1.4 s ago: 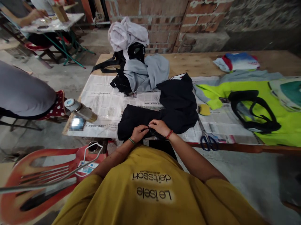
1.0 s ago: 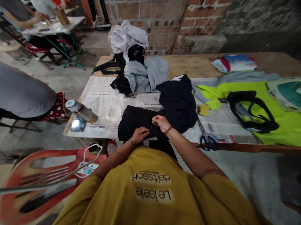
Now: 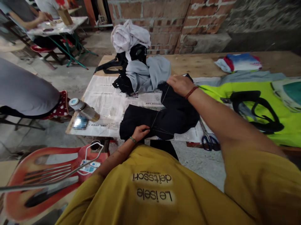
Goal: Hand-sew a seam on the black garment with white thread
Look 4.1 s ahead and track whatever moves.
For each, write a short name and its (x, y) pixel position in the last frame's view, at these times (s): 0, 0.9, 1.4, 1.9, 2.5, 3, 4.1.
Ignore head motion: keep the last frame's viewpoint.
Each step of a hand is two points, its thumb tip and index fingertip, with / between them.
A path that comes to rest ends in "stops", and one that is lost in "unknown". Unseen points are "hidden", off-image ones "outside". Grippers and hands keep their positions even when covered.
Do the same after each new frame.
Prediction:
needle with white thread: (162, 102) hidden hidden hidden (155, 126) (175, 98) (172, 120)

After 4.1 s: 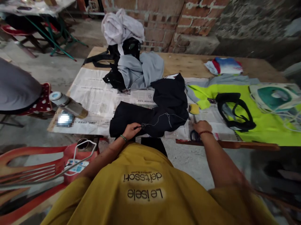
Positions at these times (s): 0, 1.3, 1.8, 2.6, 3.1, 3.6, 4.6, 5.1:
needle with white thread: (163, 118) hidden hidden hidden hidden (139, 127) (138, 126) hidden
blue-handled scissors: (195, 131) (205, 122) stops
left hand: (141, 128)/(142, 128) (141, 128)/(142, 127) (141, 128)/(142, 127) (135, 132)/(138, 132) (137, 131)/(139, 130) (138, 130)/(139, 130) (135, 126)/(135, 127) (137, 127)/(137, 127)

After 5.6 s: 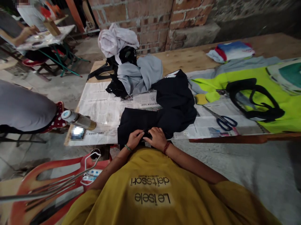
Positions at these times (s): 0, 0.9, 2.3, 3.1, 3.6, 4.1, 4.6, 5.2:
needle with white thread: hidden hidden (143, 130) (147, 120) (165, 94) (157, 116) (150, 134) (145, 130)
right hand: (145, 137)/(149, 134) (145, 131)/(145, 132) (143, 129)/(141, 130) (149, 109)/(146, 112) (181, 47)/(182, 67) unknown

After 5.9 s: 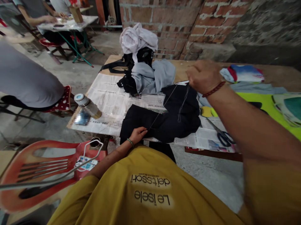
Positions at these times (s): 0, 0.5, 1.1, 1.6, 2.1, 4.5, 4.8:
needle with white thread: (178, 97) (181, 92) (180, 115) stops
left hand: (147, 131)/(147, 131) (147, 131)/(147, 132) (148, 133)/(148, 131) (134, 130)/(138, 126) (124, 125)/(125, 119) (155, 129)/(154, 130) (155, 129)/(154, 130)
right hand: (189, 71)/(189, 74) (226, 41)/(230, 51) (159, 133)/(161, 130) (178, 131)/(175, 129) (176, 134)/(174, 134) (189, 146)/(186, 147) (160, 137)/(158, 138)

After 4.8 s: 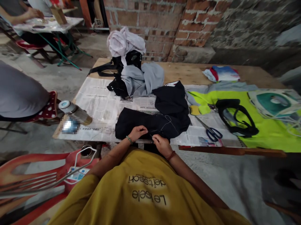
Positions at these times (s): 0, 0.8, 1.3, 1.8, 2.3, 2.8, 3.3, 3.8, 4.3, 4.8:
needle with white thread: (165, 122) (165, 123) (165, 123) (165, 123) (165, 123) (165, 123) (164, 123) (160, 127) (157, 125) (158, 123)
right hand: (153, 138)/(151, 140) (151, 135)/(149, 136) (150, 135)/(148, 136) (150, 135)/(148, 136) (150, 135)/(148, 137) (149, 134)/(147, 136) (148, 134)/(148, 137) (157, 133)/(156, 133) (144, 128)/(146, 131) (146, 129)/(145, 129)

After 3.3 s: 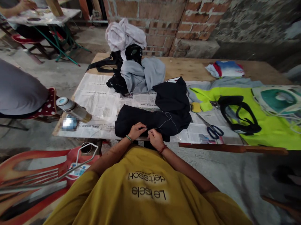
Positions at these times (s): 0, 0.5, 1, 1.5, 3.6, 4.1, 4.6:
needle with white thread: (165, 121) (159, 125) (157, 123) (158, 121) (171, 97) (172, 109) (174, 125)
left hand: (147, 129)/(147, 129) (147, 129)/(147, 129) (146, 129)/(147, 129) (145, 128)/(146, 128) (142, 129)/(143, 129) stops
right hand: (148, 132)/(148, 135) (158, 131)/(156, 131) (144, 125)/(146, 128) (146, 126)/(145, 127) (203, 49)/(202, 47) unknown

